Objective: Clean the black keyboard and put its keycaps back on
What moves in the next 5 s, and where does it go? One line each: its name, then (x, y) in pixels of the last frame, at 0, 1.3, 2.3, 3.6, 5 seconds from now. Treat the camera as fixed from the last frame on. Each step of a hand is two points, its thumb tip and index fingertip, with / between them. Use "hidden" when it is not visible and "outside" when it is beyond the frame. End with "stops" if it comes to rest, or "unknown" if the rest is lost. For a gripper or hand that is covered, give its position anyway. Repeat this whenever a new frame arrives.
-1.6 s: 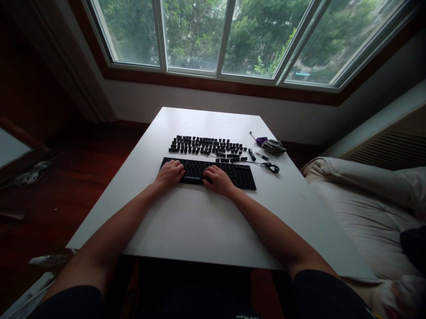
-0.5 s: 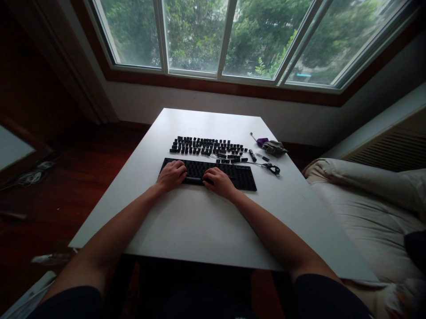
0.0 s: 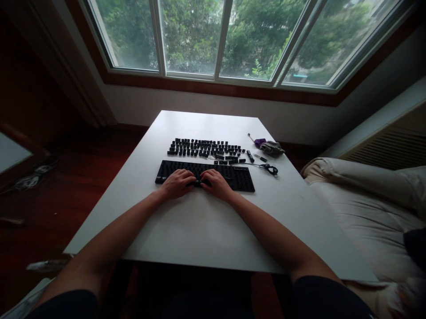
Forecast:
small black keycap: (216, 162) (216, 162) (217, 162) (218, 170) (207, 182)
left hand: (193, 186)/(196, 181) (192, 189)/(201, 182) (194, 188)/(197, 181) (202, 184)/(201, 181) (202, 184)/(203, 180)
right hand: (202, 185)/(202, 182) (203, 184)/(203, 184) (219, 163)/(219, 162) (220, 173)/(217, 172) (210, 182)/(209, 180)

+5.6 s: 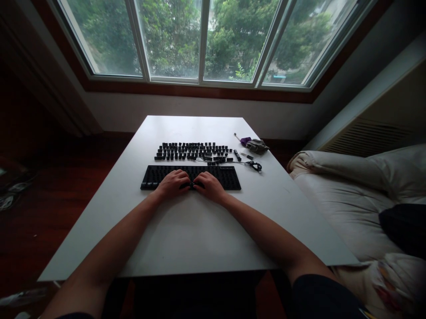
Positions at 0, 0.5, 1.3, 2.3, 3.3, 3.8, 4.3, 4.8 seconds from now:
left hand: (190, 187)/(190, 185) (187, 186)/(188, 186) (184, 183)/(185, 185) (176, 184)/(178, 176) (177, 180)/(179, 174) (189, 187)/(191, 184) stops
right hand: (195, 186)/(194, 184) (195, 187)/(194, 184) (194, 187)/(193, 184) (195, 187)/(193, 185) (194, 186)/(193, 185) (194, 186)/(194, 189) (194, 187)/(194, 190) (205, 172)/(204, 173)

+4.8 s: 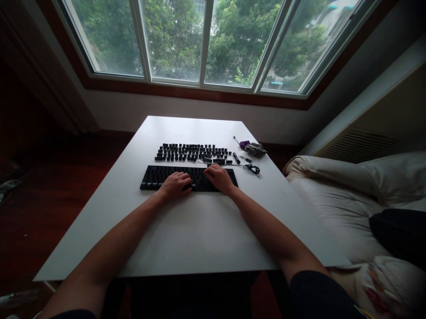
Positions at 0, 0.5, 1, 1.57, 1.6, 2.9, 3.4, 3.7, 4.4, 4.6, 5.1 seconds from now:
small black keycap: (209, 165) (208, 164) (207, 163) (202, 183) (202, 183) (197, 187) stops
right hand: (206, 174)/(205, 174) (210, 167)/(209, 164) (207, 164)/(207, 164) (202, 184)/(204, 184) (202, 184)/(203, 184) (200, 189)/(197, 183) (201, 190)/(197, 183) (201, 189)/(197, 184) (200, 189)/(199, 191) stops

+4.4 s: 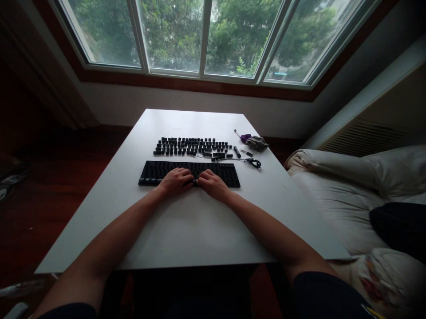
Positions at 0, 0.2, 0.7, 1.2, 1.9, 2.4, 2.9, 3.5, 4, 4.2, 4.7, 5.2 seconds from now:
small black keycap: (213, 160) (213, 160) (213, 160) (213, 160) (210, 155) (205, 178) (203, 181) stops
right hand: (199, 183)/(198, 186) (199, 184)/(198, 187) (199, 184)/(199, 187) (217, 160)/(216, 158) (210, 158)/(209, 157) (205, 180)/(204, 178) (205, 180)/(204, 180) (204, 181)/(204, 183) (204, 181)/(204, 183) (214, 166)/(213, 168) (218, 158)/(216, 157) (217, 159)/(215, 157)

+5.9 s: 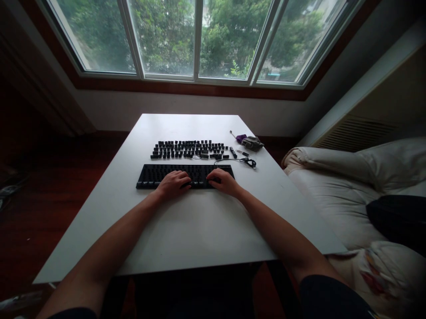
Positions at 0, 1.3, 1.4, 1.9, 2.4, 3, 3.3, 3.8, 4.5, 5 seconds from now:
right hand: (211, 182)/(208, 180) (209, 185)/(209, 188) (209, 185)/(209, 187) (209, 186)/(209, 189) (209, 187)/(210, 189) (210, 185)/(210, 186) (210, 184)/(210, 185) (221, 161)/(219, 161) (218, 158)/(217, 157) (219, 160)/(218, 158)

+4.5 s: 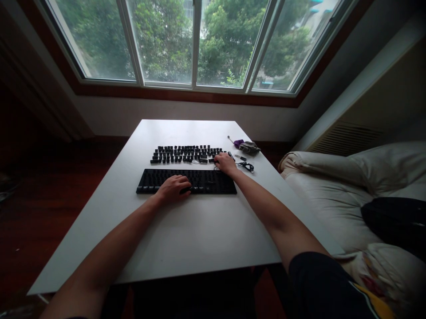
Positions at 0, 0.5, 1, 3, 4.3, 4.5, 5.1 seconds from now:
small black keycap: (216, 160) (217, 161) (214, 181) (212, 188) stops
left hand: (189, 192)/(191, 188) (190, 191)/(192, 188) (190, 192)/(191, 188) (243, 234)/(247, 227) (195, 190)/(196, 186) stops
right hand: (217, 163)/(215, 162) (218, 164)/(216, 162) (215, 183)/(215, 180) (214, 190)/(214, 188) (214, 191)/(214, 189) (219, 173)/(219, 174) (219, 163)/(218, 161)

